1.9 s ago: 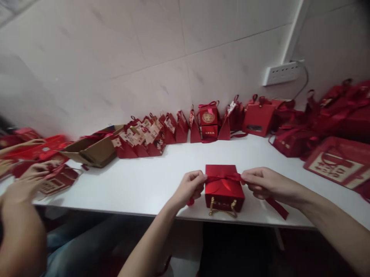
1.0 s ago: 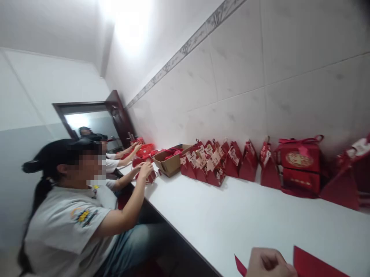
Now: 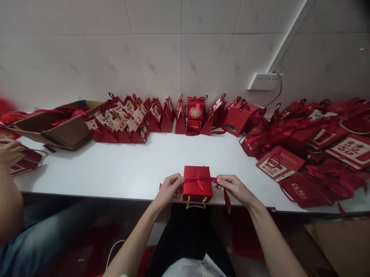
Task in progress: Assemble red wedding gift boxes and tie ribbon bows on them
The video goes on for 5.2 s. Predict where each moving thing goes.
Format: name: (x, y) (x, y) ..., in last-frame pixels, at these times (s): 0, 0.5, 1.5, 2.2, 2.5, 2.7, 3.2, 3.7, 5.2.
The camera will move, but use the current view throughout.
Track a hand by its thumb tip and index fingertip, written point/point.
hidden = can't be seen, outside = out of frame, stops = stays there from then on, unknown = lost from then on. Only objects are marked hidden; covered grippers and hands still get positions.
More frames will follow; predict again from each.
left hand: (186, 177)/(180, 188) (189, 176)/(183, 185) (198, 168)/(196, 174) (199, 168)/(198, 175) (196, 168)/(196, 174) (188, 175)/(187, 181) (193, 197)/(193, 203) (185, 180)/(189, 181) (192, 168)/(192, 170)
right hand: (215, 180)/(214, 189) (203, 175)/(196, 177) (204, 176)/(199, 180) (200, 176)/(198, 173) (201, 175)/(199, 175) (202, 174)/(202, 174) (202, 174)/(201, 174) (203, 175)/(199, 175) (196, 174)/(194, 174)

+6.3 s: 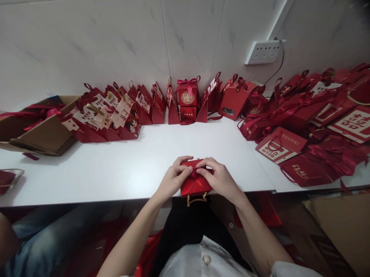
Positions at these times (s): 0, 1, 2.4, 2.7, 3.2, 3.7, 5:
red satin ribbon: (194, 171) (192, 173) (192, 176) (188, 178) (194, 176) stops
left hand: (192, 167)/(195, 177) (185, 167)/(189, 172) (181, 181)/(182, 181) (181, 182)/(183, 184) (182, 183)/(192, 177) (183, 183)/(194, 174) (183, 180)/(181, 173)
right hand: (198, 168)/(196, 171) (200, 174)/(198, 177) (193, 166)/(195, 172) (184, 170)/(185, 175) (207, 160)/(207, 164) (208, 163)/(210, 167) (206, 177)/(205, 184)

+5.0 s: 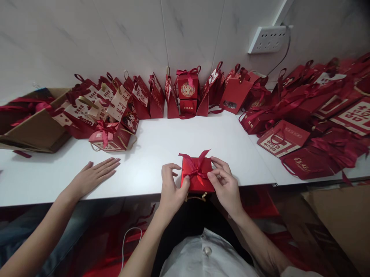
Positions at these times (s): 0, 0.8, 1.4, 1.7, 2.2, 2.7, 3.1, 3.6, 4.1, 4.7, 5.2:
left hand: (185, 175)/(183, 169) (184, 176)/(183, 181) (184, 175)/(182, 180) (185, 175)/(187, 170) (185, 177)/(191, 164) (186, 178)/(198, 168) (186, 180)/(203, 168) (186, 177)/(201, 163) (187, 177)/(201, 164) (186, 178)/(199, 163) (183, 172)/(182, 162)
right hand: (208, 172)/(208, 179) (214, 169)/(209, 174) (221, 165)/(213, 169) (212, 151)/(211, 155) (191, 154)/(191, 158) (211, 158)/(216, 169) (192, 149)/(195, 147) (201, 179)/(206, 172) (206, 174)/(208, 176) (207, 171)/(210, 176) (209, 172)/(211, 174)

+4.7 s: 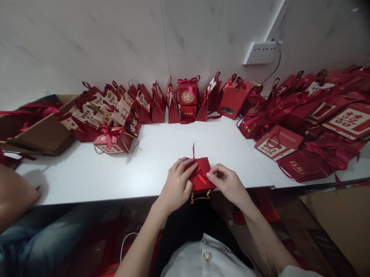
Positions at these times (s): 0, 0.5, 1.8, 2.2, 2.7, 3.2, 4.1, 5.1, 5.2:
left hand: (187, 179)/(199, 165) (184, 174)/(183, 164) (189, 172)/(187, 175) (187, 174)/(191, 169) (189, 177)/(205, 172) (190, 178)/(206, 169) (193, 178)/(206, 169) (190, 177)/(182, 187) (190, 177)/(182, 186)
right hand: (207, 173)/(209, 178) (208, 174)/(211, 176) (209, 155)/(209, 154) (195, 167)/(198, 168) (216, 155)/(216, 159) (210, 156)/(212, 161) (217, 157)/(221, 168) (216, 169)/(224, 177) (216, 169)/(225, 177)

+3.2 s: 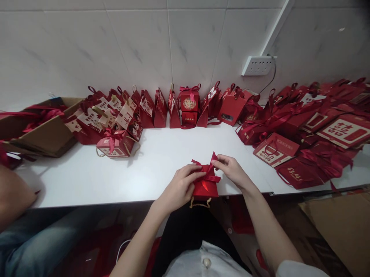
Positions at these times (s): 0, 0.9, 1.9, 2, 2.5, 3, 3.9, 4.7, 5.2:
red gift box with gold handles: (203, 182) (204, 181) (203, 183) (203, 183) (204, 181) (205, 181) (203, 184) (200, 185) (197, 187)
red satin ribbon: (206, 175) (205, 177) (203, 179) (204, 179) (204, 177) (205, 176) (207, 182) (201, 181) (199, 183)
left hand: (191, 182)/(207, 174) (194, 182)/(207, 173) (191, 181)/(183, 191) (191, 181)/(183, 190) (188, 170)/(187, 164) (188, 161)/(183, 177) (207, 180)/(199, 162) (200, 153)/(199, 161) (206, 162)/(195, 166)
right hand: (211, 160)/(213, 166) (217, 162)/(221, 173) (217, 173)/(224, 182) (217, 174)/(225, 182) (222, 173)/(219, 166) (213, 160)/(214, 163) (208, 163)/(213, 168) (209, 164)/(212, 170) (207, 165)/(211, 172)

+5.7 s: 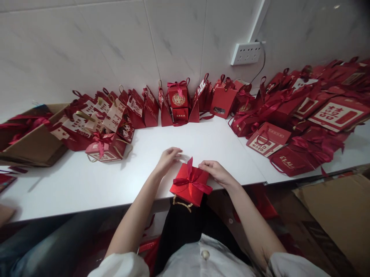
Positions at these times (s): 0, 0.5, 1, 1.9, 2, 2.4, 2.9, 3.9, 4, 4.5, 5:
red gift box with gold handles: (190, 185) (180, 188) (177, 181) stops
red satin ribbon: (190, 182) (179, 185) (176, 176) (177, 177) (177, 177) (177, 177) stops
left hand: (178, 151)/(178, 154) (171, 195)/(155, 180) (159, 171)/(159, 165) (173, 174)/(162, 164) (174, 175)/(164, 165) (175, 175)/(166, 166) (154, 175)/(153, 172) (157, 176)/(160, 175) (156, 175)/(160, 174) (159, 172)/(159, 171) (158, 171)/(159, 182)
right hand: (197, 165)/(200, 172) (194, 188)/(197, 194) (195, 206)/(197, 214) (184, 198)/(187, 212) (184, 199)/(187, 212) (187, 200)/(196, 210) (181, 168)/(185, 169) (182, 168)/(189, 173) stops

